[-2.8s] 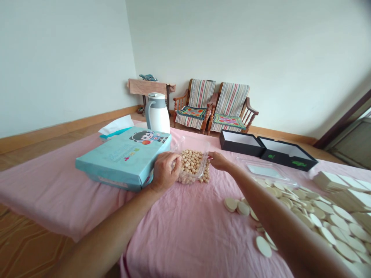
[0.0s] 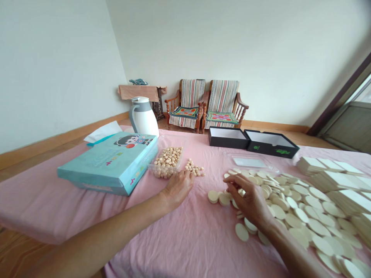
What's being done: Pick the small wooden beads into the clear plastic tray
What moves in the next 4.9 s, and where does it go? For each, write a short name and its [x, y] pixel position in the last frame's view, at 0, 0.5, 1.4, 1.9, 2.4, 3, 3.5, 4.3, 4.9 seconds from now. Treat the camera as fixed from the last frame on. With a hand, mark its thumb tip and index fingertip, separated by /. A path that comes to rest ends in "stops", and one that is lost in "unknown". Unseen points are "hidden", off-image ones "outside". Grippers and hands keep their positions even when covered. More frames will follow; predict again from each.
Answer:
left hand: [186, 179]/[190, 182] [196, 180]/[198, 183] [189, 178]/[193, 181] [186, 165]/[190, 166] [186, 166]/[190, 168] [195, 180]/[200, 180] [189, 166]/[193, 167] [195, 181]/[203, 182] [185, 158]/[190, 157]

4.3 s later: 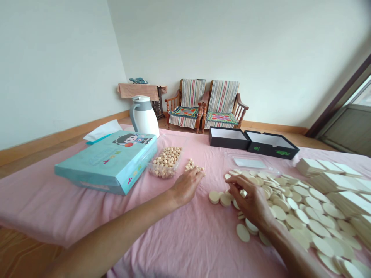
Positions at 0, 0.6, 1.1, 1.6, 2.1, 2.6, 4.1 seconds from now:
left hand: [196, 182]/[204, 183] [187, 158]/[191, 157] [188, 173]/[193, 170] [185, 156]/[186, 157] [195, 173]/[196, 174] [196, 174]/[198, 176] [187, 156]/[189, 158]

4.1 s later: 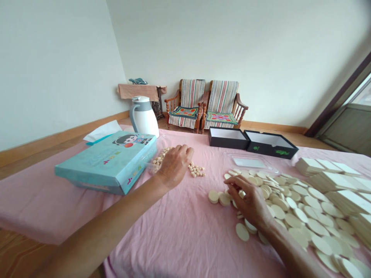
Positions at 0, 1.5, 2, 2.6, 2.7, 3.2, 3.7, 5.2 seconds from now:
left hand: [186, 156]/[189, 158] [190, 160]/[191, 160] [195, 173]/[198, 175] [197, 178]/[201, 180] [199, 180]/[203, 179] [193, 165]/[197, 165] [201, 182]/[204, 186] [192, 161]/[195, 162]

